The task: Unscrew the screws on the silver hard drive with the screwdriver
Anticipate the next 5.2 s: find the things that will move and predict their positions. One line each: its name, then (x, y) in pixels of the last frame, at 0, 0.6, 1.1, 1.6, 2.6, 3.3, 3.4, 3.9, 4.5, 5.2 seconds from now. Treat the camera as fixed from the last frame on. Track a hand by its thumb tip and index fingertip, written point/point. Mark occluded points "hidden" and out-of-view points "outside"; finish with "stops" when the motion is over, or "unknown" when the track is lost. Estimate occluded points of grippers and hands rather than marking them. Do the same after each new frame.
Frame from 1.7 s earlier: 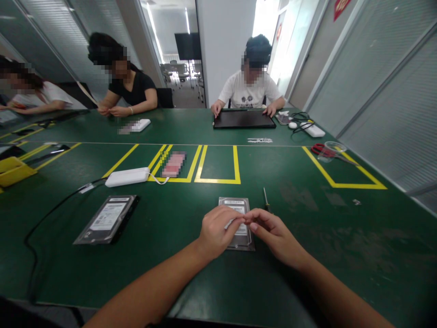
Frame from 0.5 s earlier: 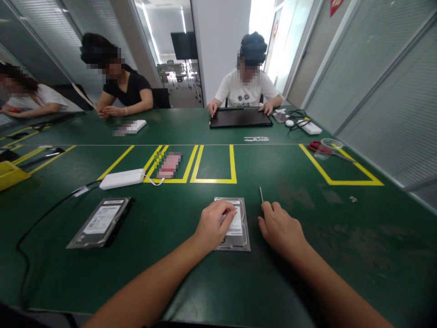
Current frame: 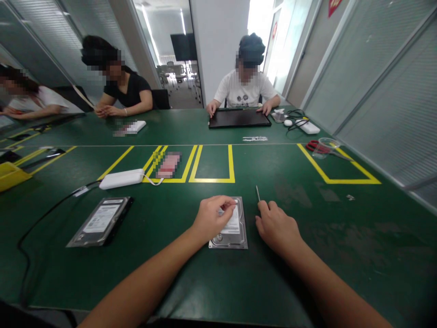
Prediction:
green and yellow screwdriver: (259, 200) (259, 200) (259, 200) (259, 200) (259, 200) (259, 204) (259, 204) (260, 202) (269, 185) (257, 169)
left hand: (232, 206)/(235, 207) (234, 199)/(237, 199) (238, 192)/(240, 194) (239, 195)/(241, 197) (240, 199)/(240, 197) (255, 244)/(248, 225) (256, 245)/(248, 224) (250, 241)/(246, 223) (253, 249)/(246, 223) (253, 249)/(246, 225)
right hand: (259, 216)/(261, 211) (260, 216)/(262, 211) (260, 216)/(262, 211) (260, 216)/(262, 210) (260, 216)/(261, 211) (260, 216)/(265, 213) (260, 216)/(267, 216) (266, 209)/(273, 213) (277, 183)/(279, 178) (260, 155)/(261, 156)

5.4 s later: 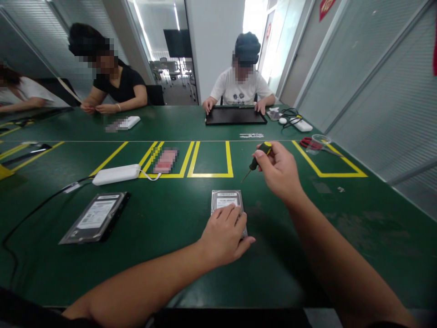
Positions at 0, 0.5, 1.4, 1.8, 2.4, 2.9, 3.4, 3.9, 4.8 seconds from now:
green and yellow screwdriver: (255, 163) (250, 170) (248, 171) stops
right hand: (257, 152)/(257, 152) (251, 161)/(252, 162) (247, 164)/(250, 163) (247, 164)/(248, 161) (250, 161)/(251, 158) (249, 163)/(247, 158) (253, 161)/(251, 156) (248, 161)/(249, 159) (248, 159)/(250, 154)

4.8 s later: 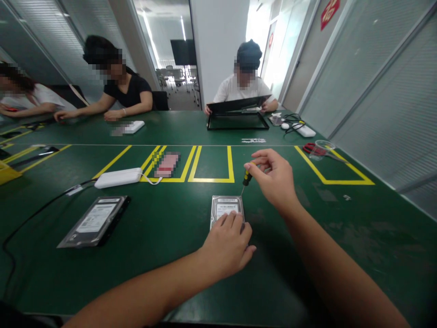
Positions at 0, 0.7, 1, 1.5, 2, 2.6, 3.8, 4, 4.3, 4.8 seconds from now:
left hand: (254, 248)/(249, 227) (260, 247)/(251, 230) (262, 254)/(253, 227) (253, 240)/(250, 234) (253, 242)/(249, 234) (254, 239)/(250, 231) (256, 241)/(252, 223) (255, 241)/(250, 216) stops

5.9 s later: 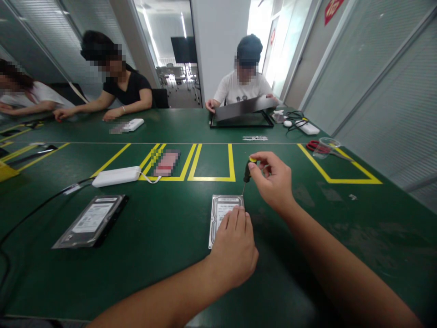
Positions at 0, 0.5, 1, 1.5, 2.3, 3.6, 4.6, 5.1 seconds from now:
left hand: (256, 242)/(251, 214) (257, 242)/(251, 214) (256, 242)/(250, 214) (256, 242)/(250, 214) (245, 226)/(247, 222) (235, 258)/(245, 218) (235, 256)/(246, 217) (232, 256)/(246, 218)

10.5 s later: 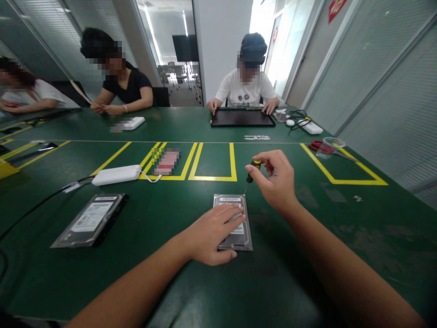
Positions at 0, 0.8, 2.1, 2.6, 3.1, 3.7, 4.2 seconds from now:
right hand: (250, 166)/(254, 161) (254, 164)/(253, 160) (259, 163)/(253, 158) (257, 164)/(253, 159) (255, 164)/(257, 160) (256, 164)/(256, 159) (250, 169)/(257, 157)

